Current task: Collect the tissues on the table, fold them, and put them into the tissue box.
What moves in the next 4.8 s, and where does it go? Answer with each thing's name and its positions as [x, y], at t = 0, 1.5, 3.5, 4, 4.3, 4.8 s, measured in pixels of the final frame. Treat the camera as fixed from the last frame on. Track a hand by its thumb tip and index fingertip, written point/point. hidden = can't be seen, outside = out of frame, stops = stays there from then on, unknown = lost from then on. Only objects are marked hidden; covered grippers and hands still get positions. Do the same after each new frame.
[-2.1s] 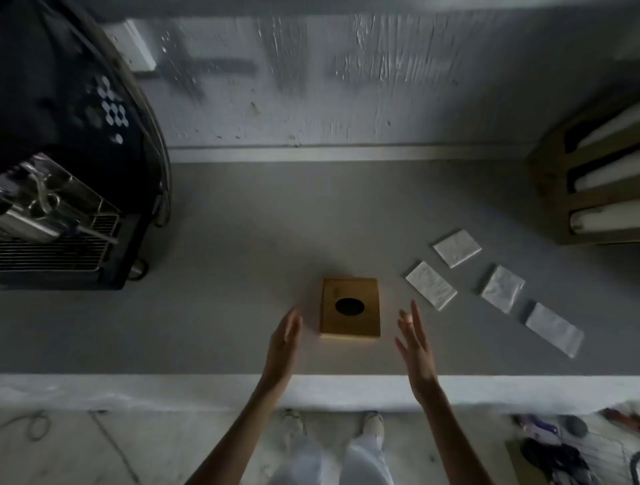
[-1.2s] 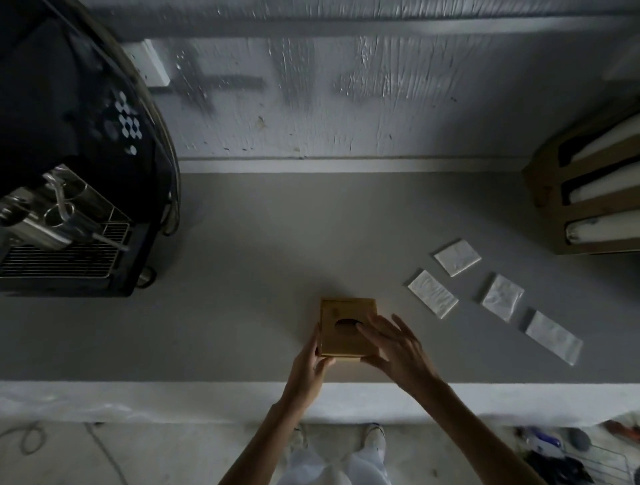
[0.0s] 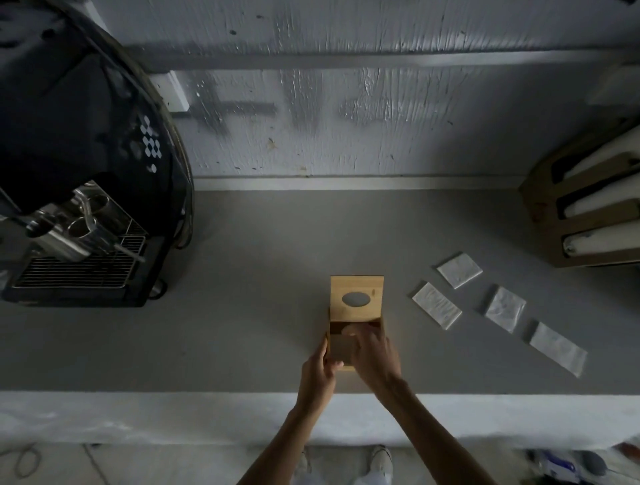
wooden tissue box with hinged lid: [355, 328] [388, 327] stops
white folded tissue: [437, 305] [437, 305] hidden [464, 268] [523, 297] [505, 307]
left hand: [340, 360]/[327, 334] [374, 344]/[379, 328] [365, 357]/[351, 333] stops
right hand: [355, 342]/[346, 333] [420, 345]/[408, 338] unknown

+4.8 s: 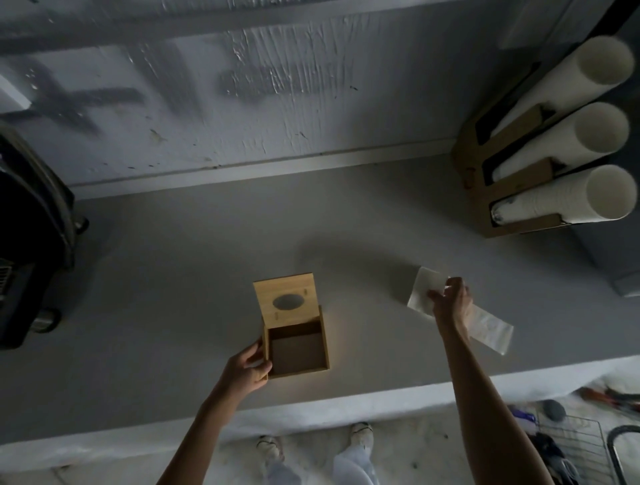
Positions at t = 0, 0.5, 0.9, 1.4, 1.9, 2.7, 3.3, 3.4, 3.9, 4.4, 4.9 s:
white folded tissue: [429, 290] [426, 281] [488, 334] [465, 335] [383, 333] [388, 357] [389, 357] [388, 358] [385, 355] [385, 350] [388, 358]
white folded tissue: [426, 297] [426, 281] hidden hidden hidden hidden hidden hidden hidden hidden hidden
white folded tissue: [489, 329] [489, 329] [489, 329] [464, 334] hidden hidden hidden hidden hidden hidden hidden
left hand: [269, 368]/[264, 343] [270, 367]/[265, 341] [269, 366]/[260, 343] [257, 382]/[261, 382] [381, 349]/[371, 338] [367, 358]/[373, 347] [364, 356]/[367, 345] [363, 357]/[366, 345] [362, 356]/[359, 335] [363, 362]/[363, 332] [365, 359]/[366, 349]
right hand: [431, 295]/[448, 287] [428, 283]/[436, 282] [490, 333]/[488, 316] [465, 332]/[474, 317] [380, 345]/[370, 339] [401, 362]/[394, 344] [404, 362]/[397, 350] [403, 362]/[397, 351] [402, 360]/[405, 333] [395, 363]/[404, 334] [403, 361]/[400, 352]

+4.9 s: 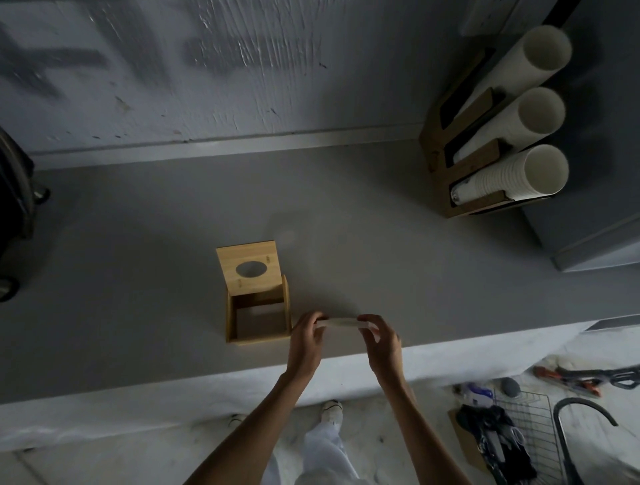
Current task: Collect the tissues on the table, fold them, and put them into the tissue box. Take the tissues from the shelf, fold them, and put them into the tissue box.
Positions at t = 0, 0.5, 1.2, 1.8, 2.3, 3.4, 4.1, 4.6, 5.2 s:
white folded tissue: [345, 323] [354, 336] [251, 315] hidden hidden hidden [249, 322] [249, 322] hidden
left hand: [325, 326]/[327, 317] [333, 335]/[332, 331] [232, 309]/[231, 287] [248, 313]/[248, 310] [249, 303]/[259, 297] [226, 332]/[237, 333] [211, 297]/[234, 304] [219, 309]/[225, 309] outside
right hand: [361, 328]/[359, 319] [377, 338]/[376, 330] [269, 308]/[270, 287] [266, 316]/[267, 312] [261, 307]/[258, 306] [240, 314]/[246, 311] [297, 309]/[287, 300] [279, 314]/[273, 313] outside

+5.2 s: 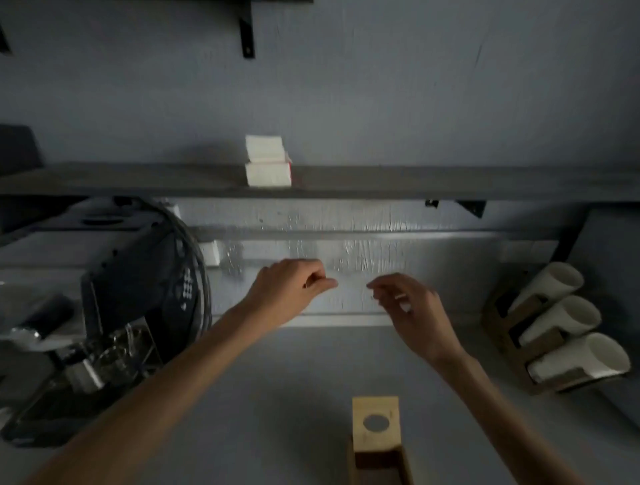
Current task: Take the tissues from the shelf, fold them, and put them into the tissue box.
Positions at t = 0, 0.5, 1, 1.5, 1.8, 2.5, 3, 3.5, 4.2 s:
thick stack of white tissues: [266, 149] [266, 149] [266, 149] [266, 149] [265, 143] [264, 142] [376, 156] [499, 363] [484, 470]
left hand: [336, 284]/[317, 287] [240, 151]/[238, 153] [206, 127]/[215, 134] [256, 129]/[254, 149] [260, 126]/[254, 142] [264, 128]/[262, 135] [361, 165]/[358, 136] [489, 388]/[484, 339] outside/[481, 457]
right hand: [377, 291]/[369, 287] [337, 158]/[338, 154] [312, 130]/[309, 132] [274, 125]/[285, 157] [274, 124]/[281, 149] [272, 130]/[282, 148] [378, 173]/[395, 156] [511, 392]/[506, 352] outside/[487, 452]

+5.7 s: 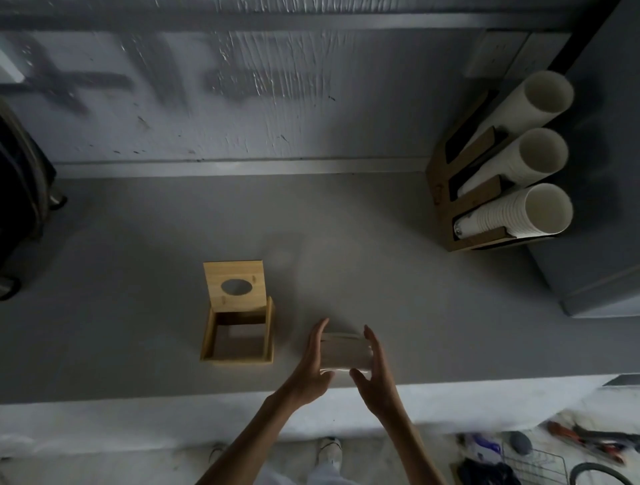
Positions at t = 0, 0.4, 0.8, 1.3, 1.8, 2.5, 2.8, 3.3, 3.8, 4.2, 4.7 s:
thick stack of white tissues: [345, 352] [344, 352] [344, 352] [342, 354] [343, 353] [298, 343] [256, 316] [262, 322] [262, 327] stops
left hand: [338, 367]/[327, 317] [333, 370]/[322, 319] [327, 361]/[329, 335] [327, 368]/[330, 338] [330, 362]/[324, 345] [250, 350]/[251, 349] [204, 324]/[209, 328] [209, 322]/[211, 335] [207, 329]/[205, 332] [208, 334]/[202, 336] [216, 343]/[214, 337]
right hand: [352, 371]/[368, 327] [349, 374]/[372, 329] [358, 369]/[359, 339] [361, 369]/[361, 342] [367, 367]/[371, 347] [301, 356]/[300, 348] [251, 320]/[251, 320] [260, 324]/[252, 332] [256, 329]/[275, 322] [251, 331]/[275, 329] [245, 330]/[255, 307]

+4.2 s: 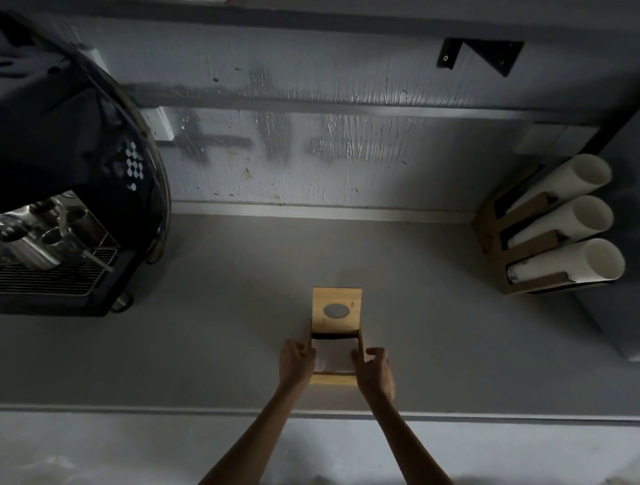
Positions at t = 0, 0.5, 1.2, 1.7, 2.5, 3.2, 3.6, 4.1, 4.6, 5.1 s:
left hand: [313, 351]/[307, 352] [318, 359]/[312, 355] [317, 357]/[315, 360] [315, 358]/[314, 357] [320, 353]/[313, 354] [318, 346]/[303, 329] [325, 365]/[329, 339] [314, 356]/[316, 337] [310, 339]/[307, 337] [299, 327]/[310, 331]
right hand: [352, 350]/[367, 351] [350, 347]/[356, 328] [327, 354]/[331, 353] [327, 358]/[331, 349] [325, 355]/[324, 337] [344, 368]/[364, 339] [337, 370]/[360, 345] [351, 358]/[355, 332] [372, 352]/[371, 342] [374, 342]/[349, 338]

